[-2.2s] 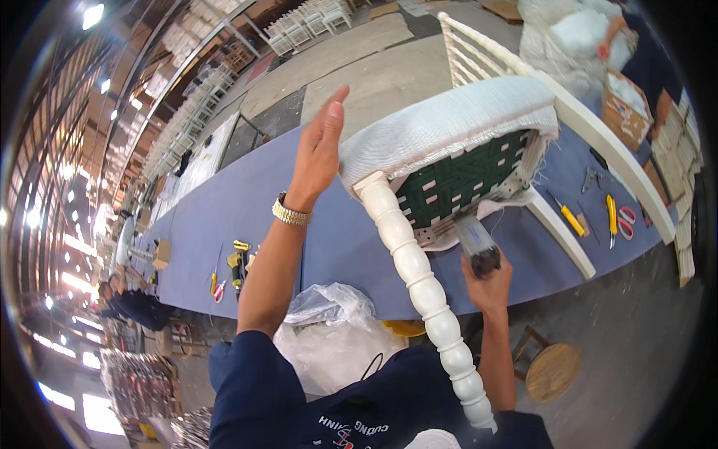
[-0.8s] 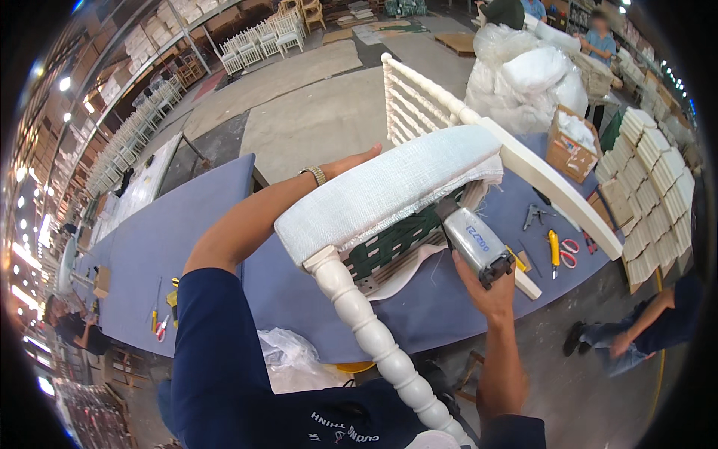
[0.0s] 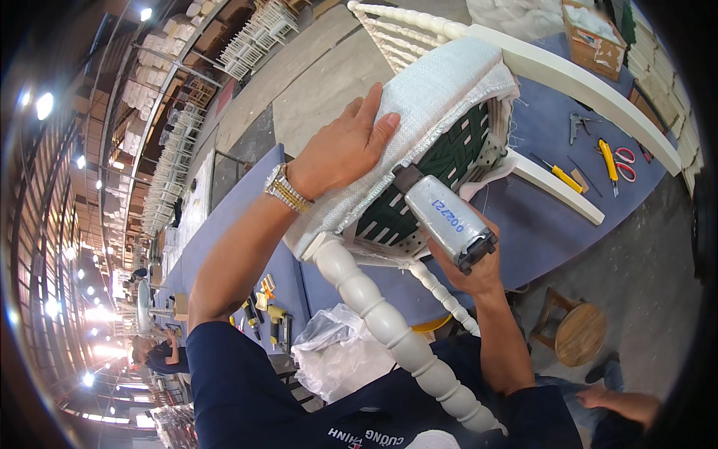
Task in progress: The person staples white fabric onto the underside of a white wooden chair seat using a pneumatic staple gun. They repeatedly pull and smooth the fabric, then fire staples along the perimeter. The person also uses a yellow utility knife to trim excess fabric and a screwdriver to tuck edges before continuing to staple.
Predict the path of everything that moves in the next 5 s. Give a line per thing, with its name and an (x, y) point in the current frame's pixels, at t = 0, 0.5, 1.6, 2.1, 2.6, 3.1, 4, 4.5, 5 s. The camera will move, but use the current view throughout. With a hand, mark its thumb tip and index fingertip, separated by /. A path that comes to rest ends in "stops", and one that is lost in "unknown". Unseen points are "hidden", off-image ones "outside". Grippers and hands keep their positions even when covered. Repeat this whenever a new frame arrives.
silver pneumatic staple gun: (444, 218) (425, 222) (459, 223) (427, 226) (427, 224) (467, 224) (415, 235) (476, 223) (439, 239)
left hand: (393, 118)/(373, 88) (394, 125)/(370, 93) (362, 104)/(376, 109) (384, 144)/(359, 105) (386, 150)/(366, 108) (347, 129)/(359, 123) (355, 205)/(346, 120) (297, 103)/(326, 110) (355, 130)/(349, 115)
right hand: (430, 248)/(435, 215) (417, 250)/(420, 203) (434, 247)/(445, 220) (413, 249)/(420, 218) (417, 255)/(422, 211) (436, 247)/(444, 220) (408, 264)/(411, 221) (446, 250)/(442, 237) (412, 265)/(420, 236)

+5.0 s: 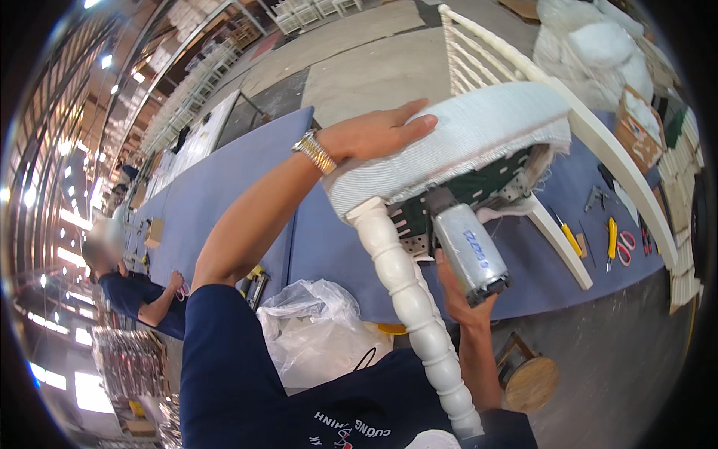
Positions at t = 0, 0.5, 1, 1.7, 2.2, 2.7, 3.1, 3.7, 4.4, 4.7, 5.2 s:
silver pneumatic staple gun: (467, 248) (451, 241) (446, 245) (489, 239) (500, 252) (477, 254) (453, 249) (440, 249) (432, 247) stops
left hand: (432, 120)/(421, 104) (448, 143)/(423, 101) (448, 143)/(424, 100) (348, 45)/(392, 53) (373, 68)/(395, 82) (426, 122)/(425, 100) (441, 149)/(431, 106) (449, 153)/(433, 108) (443, 153)/(430, 106) stops
right hand: (435, 263)/(450, 239) (426, 266)/(441, 230) (424, 260)/(441, 235) (456, 253)/(464, 244) (463, 278)/(461, 266) (437, 280)/(443, 262) (423, 270)/(432, 244) (419, 265)/(429, 232) (409, 266)/(422, 232) (412, 265)/(425, 231) (412, 269)/(429, 227)

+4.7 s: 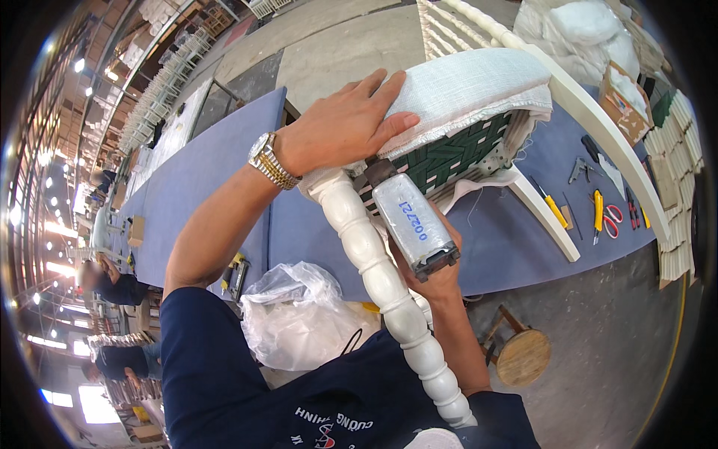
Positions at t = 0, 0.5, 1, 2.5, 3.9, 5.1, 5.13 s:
white wooden chair with fabric seat: (447, 123) (447, 123) (447, 123) (447, 123) (447, 123) (406, 163) (418, 160)
silver pneumatic staple gun: (411, 220) (406, 223) (407, 226) (412, 227) (398, 214) (479, 244) (479, 244)
left hand: (410, 121)/(397, 73) (407, 122)/(396, 75) (394, 92)/(388, 67) (353, 152)/(343, 98) (348, 151)/(347, 100) (444, 357)/(410, 343) (449, 356)/(415, 344)
right hand: (384, 242)/(397, 205) (385, 246)/(400, 201) (381, 250)/(397, 208) (399, 235)/(401, 197) (414, 216)/(394, 177) (479, 225)/(463, 202) (486, 203)/(465, 174)

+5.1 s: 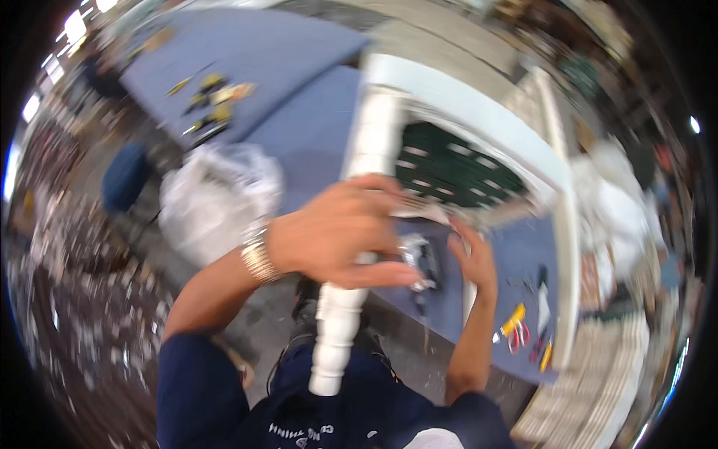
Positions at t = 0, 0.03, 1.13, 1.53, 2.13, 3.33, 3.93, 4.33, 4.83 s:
white wooden chair with fabric seat: (466, 152) (475, 159) (492, 149) (474, 148) (481, 157) (481, 157) (472, 154) (541, 76) (468, 127)
left hand: (406, 283)/(373, 258) (410, 286)/(378, 261) (452, 267)/(412, 261) (443, 277)/(403, 272) (465, 199)/(438, 177) (473, 161)/(468, 80) (436, 138)/(414, 167) (442, 133)/(423, 108) (374, 203)/(368, 200)
right hand: (450, 245)/(452, 222) (477, 231)/(478, 202) (542, 120)/(526, 101) (481, 115)/(467, 78) (584, 198)/(590, 176) (553, 139)/(532, 116) (575, 152)/(569, 139) (680, 148)/(680, 133) (622, 129)/(624, 130)

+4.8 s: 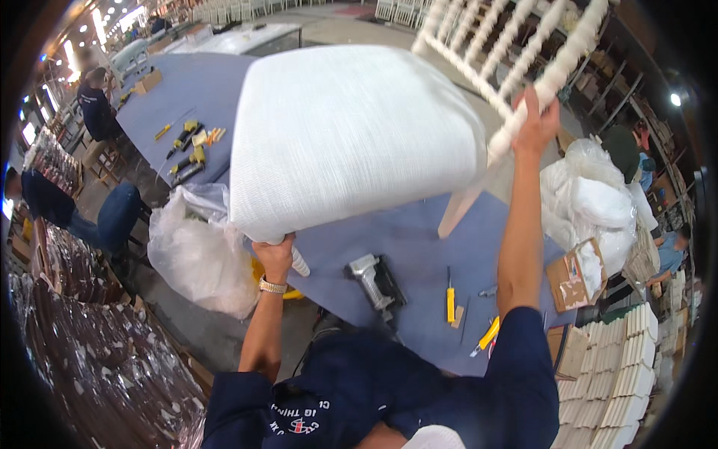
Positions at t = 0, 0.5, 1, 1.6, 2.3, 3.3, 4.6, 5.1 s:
white wooden chair with fabric seat: (357, 140) (339, 132) (337, 128) (383, 147) (375, 142) stops
silver pneumatic staple gun: (375, 282) (375, 282) (401, 274) (421, 279) stops
left hand: (294, 226)/(289, 225) (343, 226)/(334, 221) (349, 229)/(340, 225) (386, 262)/(388, 253) (241, 118)/(265, 121) (335, 111)/(341, 78) (251, 105)/(277, 111) (310, 171)/(313, 133)
right hand: (527, 86)/(533, 87) (385, 258)/(392, 242) (385, 290)/(397, 272) (499, 242)/(481, 224) (503, 270)/(500, 247) (425, 111)/(442, 97) (519, 164)/(519, 157) (461, 244)/(441, 233)

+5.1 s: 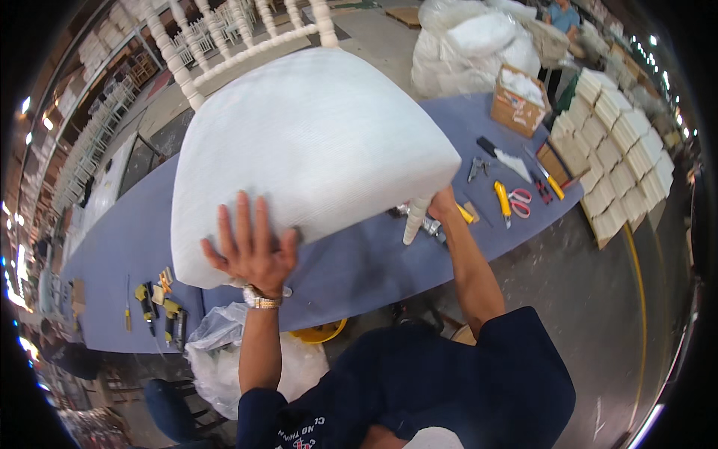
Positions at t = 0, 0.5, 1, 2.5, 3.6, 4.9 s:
yellow and black pneumatic nail gun: (175, 322) (175, 322) (175, 322) (175, 322) (181, 319) (264, 367)
air hose with coupler: (451, 249) (451, 249) (451, 249) (451, 249) (451, 249) (426, 354)
left hand: (281, 230)/(252, 199) (322, 229)/(358, 179) (341, 242)/(350, 219) (355, 194)/(343, 137) (179, 320)/(175, 319) (235, 400)/(248, 391)
right hand: (429, 166)/(406, 172) (370, 192)/(336, 219) (347, 208)/(323, 221) (368, 163)/(367, 156) (471, 271)/(473, 265) (411, 365)/(408, 340)

